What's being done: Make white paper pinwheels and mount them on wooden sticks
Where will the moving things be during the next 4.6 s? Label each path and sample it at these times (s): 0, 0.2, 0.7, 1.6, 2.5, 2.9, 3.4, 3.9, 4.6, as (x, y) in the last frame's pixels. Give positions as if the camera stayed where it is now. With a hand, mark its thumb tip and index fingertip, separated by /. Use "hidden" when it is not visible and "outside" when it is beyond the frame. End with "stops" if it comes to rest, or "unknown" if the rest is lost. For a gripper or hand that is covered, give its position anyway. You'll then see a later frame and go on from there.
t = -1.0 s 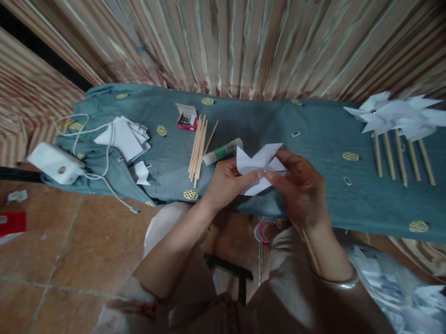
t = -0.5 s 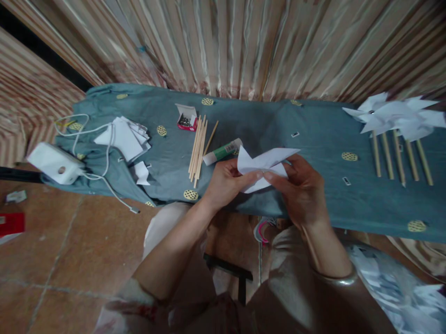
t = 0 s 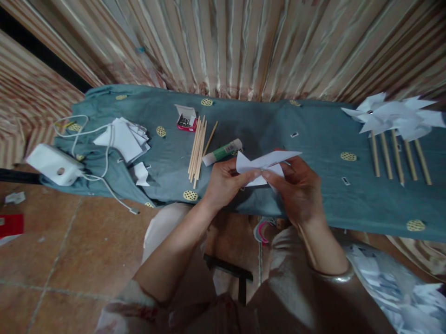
right hand: (262, 172)/(273, 155) (262, 171)/(273, 155) (262, 170)/(266, 162) (261, 171)/(264, 165) (262, 170)/(266, 162) stops

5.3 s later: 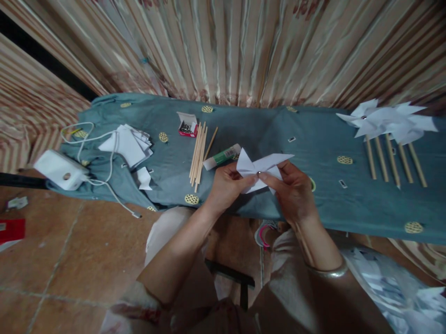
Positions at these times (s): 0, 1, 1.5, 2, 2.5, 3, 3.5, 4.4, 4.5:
white paper pinwheel: (259, 173) (251, 171) (249, 174) (249, 176) (253, 168) (265, 166) (277, 165) (257, 225) (250, 232)
left hand: (265, 179)/(256, 168) (255, 175)/(251, 168) (252, 177)/(248, 173) (252, 179)/(250, 174) (243, 171)/(241, 168) (207, 151)/(211, 149) (208, 146)/(211, 144) (246, 212)/(247, 218) (249, 213)/(249, 220)
right hand: (258, 175)/(265, 165) (251, 171)/(258, 164) (248, 176)/(258, 165) (248, 177)/(256, 166) (254, 170)/(261, 160) (267, 166)/(273, 159) (278, 166)/(283, 159) (260, 224)/(257, 216) (254, 231)/(248, 226)

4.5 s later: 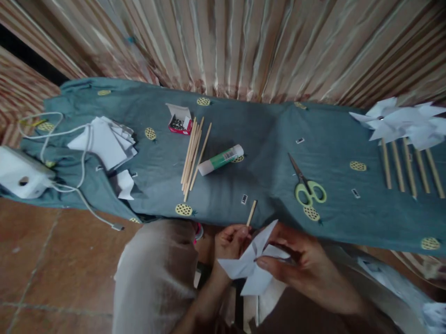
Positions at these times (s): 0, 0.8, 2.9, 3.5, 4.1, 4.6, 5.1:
white paper pinwheel: (255, 260) (251, 221) (251, 220) (251, 220) (251, 207) stops
wooden stick: (242, 245) (241, 239) hidden (244, 239) (241, 245) (243, 259) (243, 262)
left hand: (252, 229)/(250, 235) (245, 225)/(243, 243) unknown
right hand: (259, 259)/(252, 252) (263, 227)/(258, 217) (262, 220)/(258, 216) (261, 221)/(257, 216) (254, 208)/(255, 204) (245, 213)/(249, 202) (248, 215)/(249, 201)

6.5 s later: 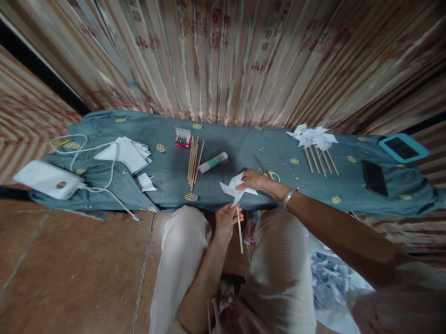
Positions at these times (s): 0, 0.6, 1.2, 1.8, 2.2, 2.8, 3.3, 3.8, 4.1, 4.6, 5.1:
white paper pinwheel: (237, 188) (243, 169) (251, 135) (255, 138) (260, 144) (256, 141) (255, 139) (256, 138) (250, 135) (254, 131) (266, 145)
wooden stick: (239, 222) (245, 206) (248, 170) (253, 171) (256, 174) (254, 171) (254, 170) (254, 169) (252, 166) (251, 163) (257, 174)
left hand: (242, 203)/(239, 205) (249, 186)/(246, 188) (252, 153)/(248, 156) (258, 164)/(254, 168) (263, 168)/(256, 172) (259, 165)/(253, 168) (259, 164)/(253, 167) (260, 163)/(253, 166) (256, 161)/(249, 163) (256, 162)/(251, 163) (262, 174)/(257, 176)
right hand: (233, 192)/(236, 185) (258, 153)/(248, 164) (245, 170)/(245, 175) (253, 171)/(250, 177) (286, 148)/(279, 152) (272, 151)/(269, 156) (265, 153)/(263, 159) (257, 157)/(256, 163) (252, 165)/(252, 171) (246, 176)/(248, 183) (286, 147)/(282, 152)

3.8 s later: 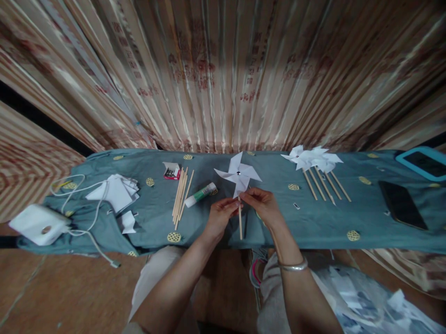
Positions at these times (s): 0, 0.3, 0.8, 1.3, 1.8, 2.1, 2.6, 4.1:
white paper pinwheel: (238, 173) (232, 170) (236, 165) (251, 178) (250, 176) (248, 174) stops
left hand: (243, 202)/(240, 202) (238, 199)/(235, 199) (240, 200)/(237, 199) (248, 213)/(245, 213) (248, 211)/(244, 210) stops
right hand: (239, 195)/(241, 200) (236, 203)/(239, 208) (230, 216)/(234, 222) (273, 181)/(271, 185) (263, 185)/(265, 190) (257, 187)/(259, 193) (248, 189)/(251, 196) (262, 185)/(263, 188)

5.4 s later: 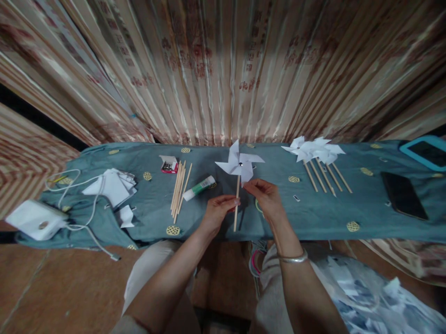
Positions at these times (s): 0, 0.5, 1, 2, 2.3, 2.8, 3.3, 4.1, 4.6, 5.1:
white paper pinwheel: (240, 164) (241, 165) (245, 167) (240, 164) (240, 162) (241, 164) (246, 167) (245, 167) (242, 165) (251, 172)
left hand: (241, 200)/(238, 200) (242, 201)/(239, 200) (244, 205)/(241, 204) (242, 200)/(238, 199) (241, 199)/(237, 198) (241, 200)/(238, 199) (245, 204)/(242, 203) (244, 204)/(242, 202) (241, 202)/(239, 201) (247, 208)/(244, 208)
right hand: (244, 184)/(246, 189) (240, 184)/(244, 192) (272, 172)/(274, 170) (257, 179)/(256, 180) (250, 182)/(250, 185) (250, 179)/(250, 187) (258, 174)/(256, 183) (252, 178)/(251, 184) (272, 171)/(267, 183) (270, 172)/(268, 174)

